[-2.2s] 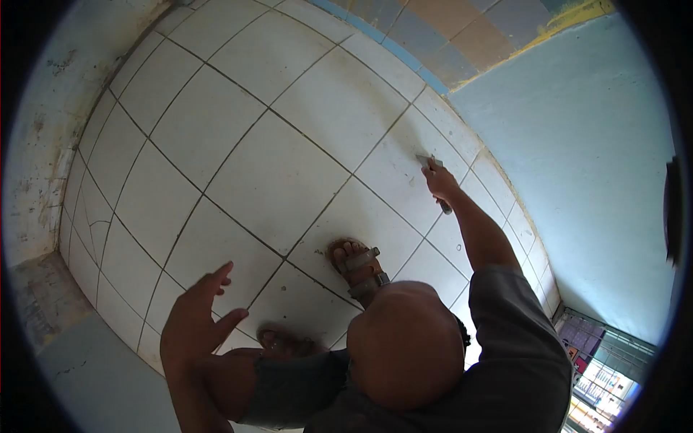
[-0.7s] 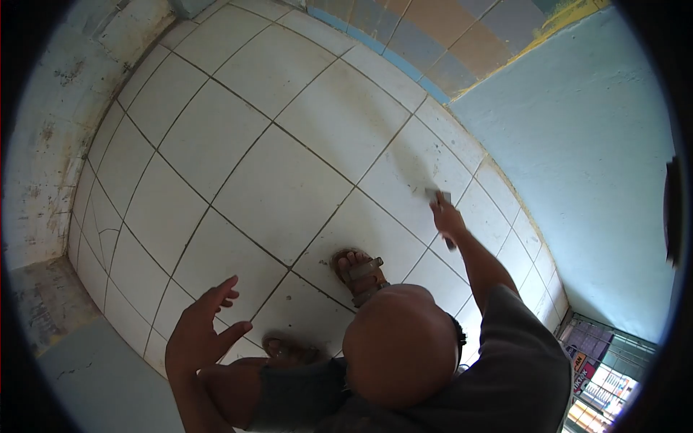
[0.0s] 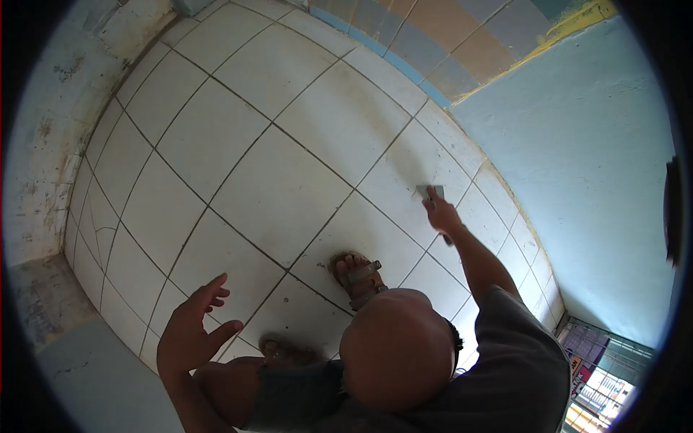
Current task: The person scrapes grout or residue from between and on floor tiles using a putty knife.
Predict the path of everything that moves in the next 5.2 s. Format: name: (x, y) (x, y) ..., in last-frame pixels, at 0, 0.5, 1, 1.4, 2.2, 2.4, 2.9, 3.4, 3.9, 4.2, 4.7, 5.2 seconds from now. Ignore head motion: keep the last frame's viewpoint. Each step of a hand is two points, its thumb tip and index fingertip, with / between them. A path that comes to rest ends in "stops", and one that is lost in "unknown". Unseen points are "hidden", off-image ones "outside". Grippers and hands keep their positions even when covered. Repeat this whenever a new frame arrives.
metal putty knife: (437, 209) (430, 173) (442, 195) (441, 192) (432, 134) (458, 167) (418, 131) (461, 167) (511, 166) (480, 156) (471, 163) (471, 165)
left hand: (242, 326)/(223, 271) (244, 329)/(227, 273) (232, 328)/(214, 277) (227, 316)/(210, 265) (248, 288)/(229, 202) (269, 378)/(218, 287) (443, 224)/(409, 136) (519, 199)/(516, 157) (553, 243)/(565, 233) (537, 212)/(539, 206) (467, 185)/(475, 170) (487, 169)/(493, 157)
right hand: (423, 196)/(430, 183) (415, 169)/(421, 159) (430, 180)/(436, 171) (428, 178)/(434, 168) (436, 144)/(425, 130) (456, 171)/(446, 156) (414, 141)/(411, 127) (459, 194)/(463, 173) (505, 174)/(503, 154) (477, 166)/(473, 151) (465, 165)/(463, 150) (464, 165)/(462, 156)

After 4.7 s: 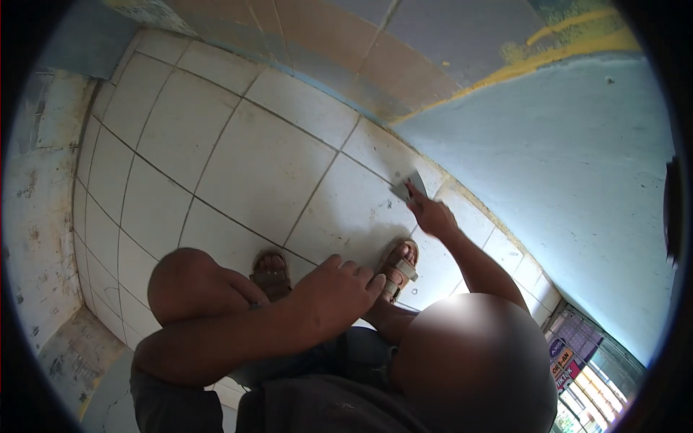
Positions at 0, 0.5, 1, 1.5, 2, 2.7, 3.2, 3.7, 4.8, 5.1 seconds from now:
metal putty knife: (418, 199) (419, 199) (416, 190) (417, 202) (368, 162) (392, 171) (391, 170) (388, 167) (452, 225) (451, 236)
left hand: (349, 306)/(372, 276) (361, 308)/(387, 276) (374, 317)/(400, 281) (375, 315)/(400, 281) (379, 303)/(402, 271) (372, 313)/(398, 280) (381, 323)/(408, 285) (377, 335)/(403, 297) (363, 350)/(399, 316) (376, 355)/(410, 325)
right hand: (409, 204)/(409, 181) (409, 202)/(409, 186) (404, 192)/(406, 178) (403, 194)/(405, 179) (360, 170)/(359, 153) (379, 180)/(380, 160) (377, 170)/(384, 153) (372, 168)/(377, 149) (437, 226)/(443, 210) (445, 220)/(453, 212)

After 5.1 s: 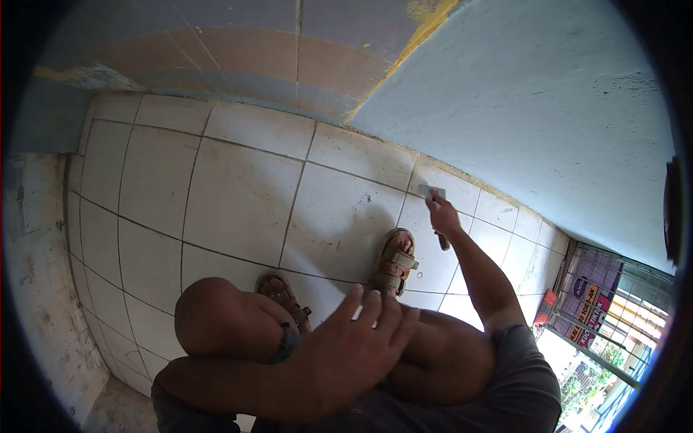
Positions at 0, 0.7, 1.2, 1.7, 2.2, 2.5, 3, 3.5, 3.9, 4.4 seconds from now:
metal putty knife: (437, 211) (434, 191) (432, 199) (434, 192) (435, 195) (436, 196) (434, 192) (433, 191) (434, 195) (435, 188)
left hand: (383, 346)/(409, 307) (373, 332)/(400, 275) (375, 344)/(407, 286) stops
right hand: (427, 198)/(433, 188) (422, 181)/(430, 174) (422, 183)/(428, 173) (424, 179)/(431, 170) (425, 181)/(432, 171) (426, 181)/(432, 171) (424, 180)/(430, 171) (422, 179)/(429, 170) (422, 181)/(429, 170) (426, 173)/(432, 168)

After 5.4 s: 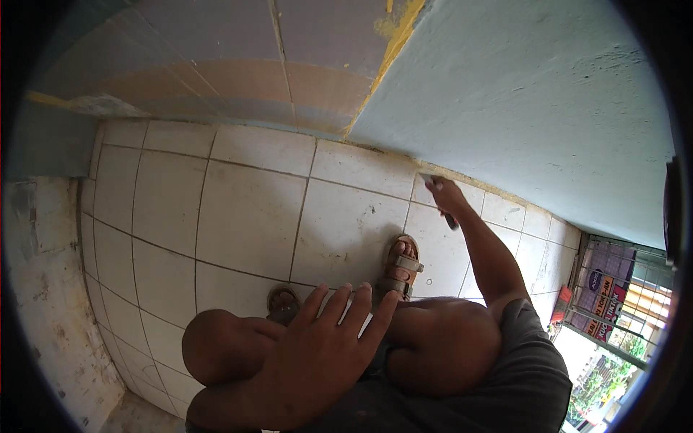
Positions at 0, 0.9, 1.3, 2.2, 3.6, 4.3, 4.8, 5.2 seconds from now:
metal putty knife: (440, 196) (421, 217) (412, 209) (410, 207) (356, 173) (337, 173) (338, 189) (346, 195)
left hand: (363, 347)/(386, 291) (375, 361)/(402, 307) (381, 357)/(406, 301) (379, 361)/(406, 305) (378, 339)/(398, 284) (360, 337)/(375, 278) (356, 341)/(374, 286) (358, 365)/(381, 314)
right hand: (425, 186)/(430, 181) (407, 213)/(412, 196) (396, 200)/(403, 184) (395, 201)/(400, 183) (349, 184)/(347, 169) (329, 187)/(328, 170) (325, 195)/(323, 175) (336, 206)/(345, 167)

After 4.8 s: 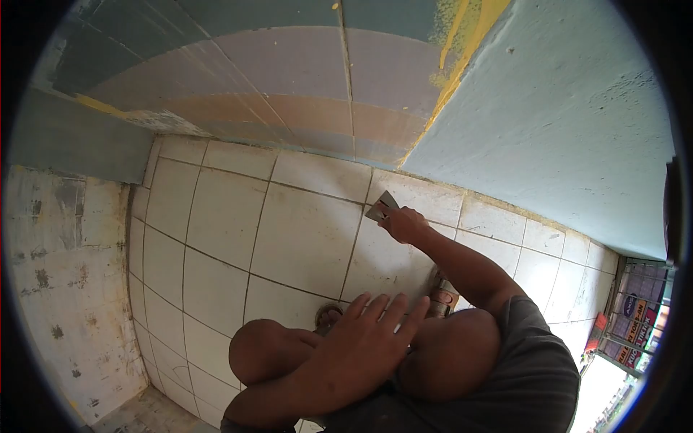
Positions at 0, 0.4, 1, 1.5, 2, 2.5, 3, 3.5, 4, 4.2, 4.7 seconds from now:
metal putty knife: (391, 215) (399, 221) (396, 238) (395, 218) (372, 198) (281, 200) (502, 272) (503, 239) (488, 228) (525, 247) (442, 237)
left hand: (404, 348)/(424, 299) (403, 370)/(429, 323) (399, 394)/(433, 352) (398, 404)/(430, 365) (409, 403)/(432, 370) (384, 386)/(405, 354) (428, 419)/(465, 396) (495, 403)/(523, 376) (556, 367)/(555, 325) (525, 391)/(510, 360) outside/(501, 431)
right hand: (380, 221)/(377, 202) (389, 231)/(398, 196) (400, 249)/(398, 237) (396, 239)/(399, 219) (366, 236)/(389, 175) (260, 234)/(269, 148) (479, 280)/(501, 211) (500, 252)/(495, 235) (490, 236)/(483, 226) (524, 255)/(517, 242) (444, 249)/(432, 233)

